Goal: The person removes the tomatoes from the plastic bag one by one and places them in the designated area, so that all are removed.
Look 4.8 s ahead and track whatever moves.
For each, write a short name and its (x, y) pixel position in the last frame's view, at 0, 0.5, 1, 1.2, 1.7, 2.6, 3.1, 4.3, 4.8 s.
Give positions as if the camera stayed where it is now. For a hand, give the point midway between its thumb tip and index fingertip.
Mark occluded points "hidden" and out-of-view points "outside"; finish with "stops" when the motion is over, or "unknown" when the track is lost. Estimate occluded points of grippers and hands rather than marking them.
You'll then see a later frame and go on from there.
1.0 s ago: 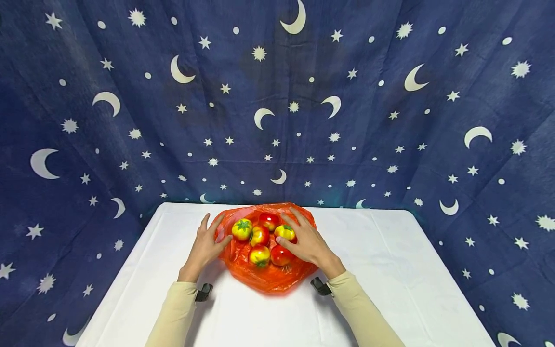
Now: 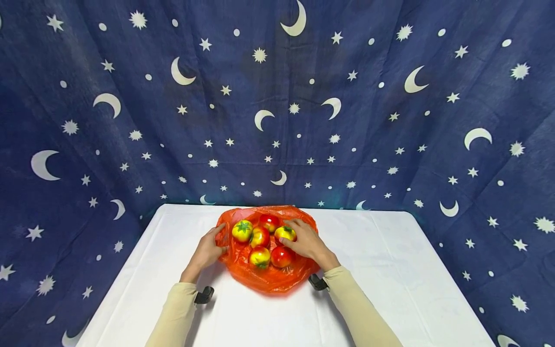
yellow-red tomato with green stem: (284, 235) (284, 235) (283, 235) (283, 235) (283, 233) (283, 229) (296, 224) (325, 222) (329, 221)
right hand: (283, 231) (283, 232) (283, 233) (282, 234) (283, 232) (283, 229) (296, 224) (326, 220) (331, 221)

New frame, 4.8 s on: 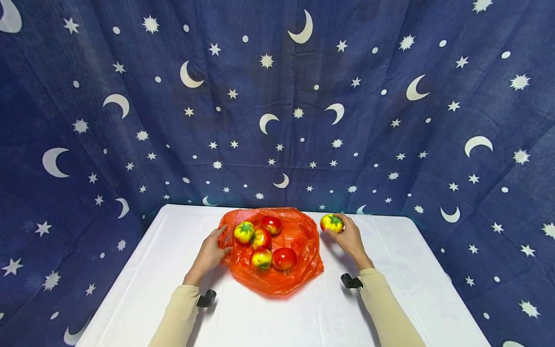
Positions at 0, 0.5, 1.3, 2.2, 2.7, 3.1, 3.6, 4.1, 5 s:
right hand: (333, 224) (333, 224) (333, 223) (326, 216) (316, 219) (307, 225) (294, 237) (287, 250) (286, 257)

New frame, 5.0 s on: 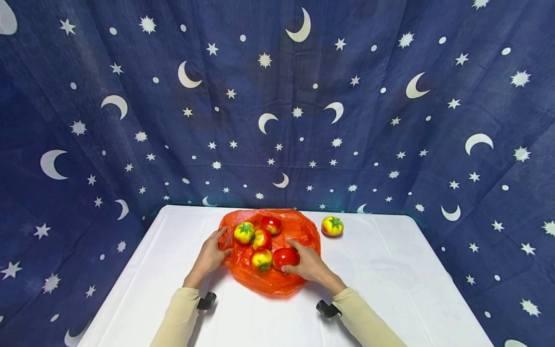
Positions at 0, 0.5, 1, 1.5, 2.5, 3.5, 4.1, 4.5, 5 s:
red tomato with yellow top: (285, 258) (285, 258) (285, 259) (286, 256) (286, 247) (288, 233) (296, 229) (303, 229) (311, 229)
right hand: (286, 257) (287, 260) (287, 260) (286, 258) (287, 249) (290, 233) (298, 230) (305, 229) (315, 231)

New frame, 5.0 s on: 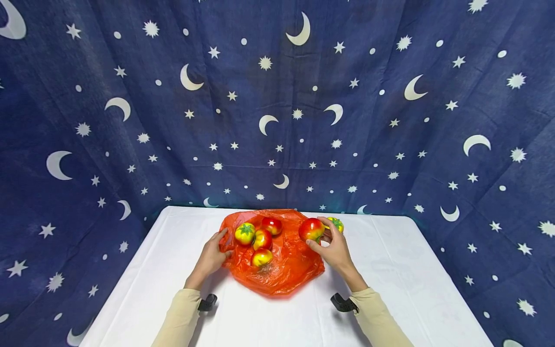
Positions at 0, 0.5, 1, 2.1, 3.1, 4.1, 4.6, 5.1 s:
red tomato with yellow top: (311, 229) (319, 230) (328, 230) (348, 227) (356, 227) stops
right hand: (315, 231) (321, 230) (330, 229) (351, 225) (359, 224) stops

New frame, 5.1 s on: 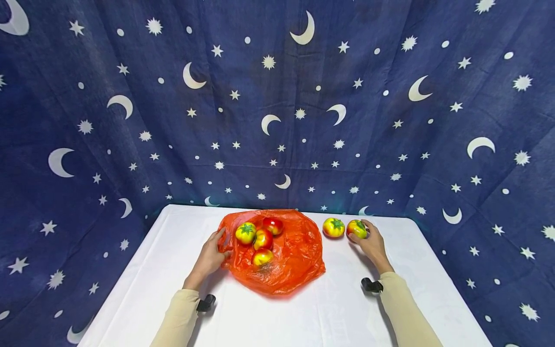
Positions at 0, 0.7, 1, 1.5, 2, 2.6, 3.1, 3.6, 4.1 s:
right hand: (361, 228) (361, 221) (355, 217) (342, 217) (325, 228) (303, 233) (286, 241) (276, 246) (268, 251)

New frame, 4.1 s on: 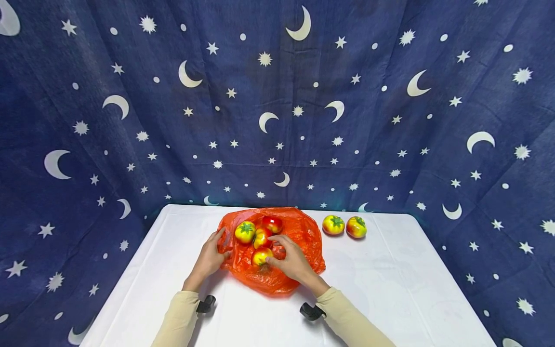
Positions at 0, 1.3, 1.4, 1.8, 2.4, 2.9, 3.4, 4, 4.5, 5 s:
yellow-red tomato with green stem: (262, 256) (265, 259) (265, 259) (268, 255) (268, 249) (270, 246) (273, 243) (275, 244) (282, 242) (288, 241)
right hand: (268, 250) (262, 259) (262, 259) (265, 255) (268, 245) (271, 242) (276, 239) (277, 242) (284, 239) (291, 238)

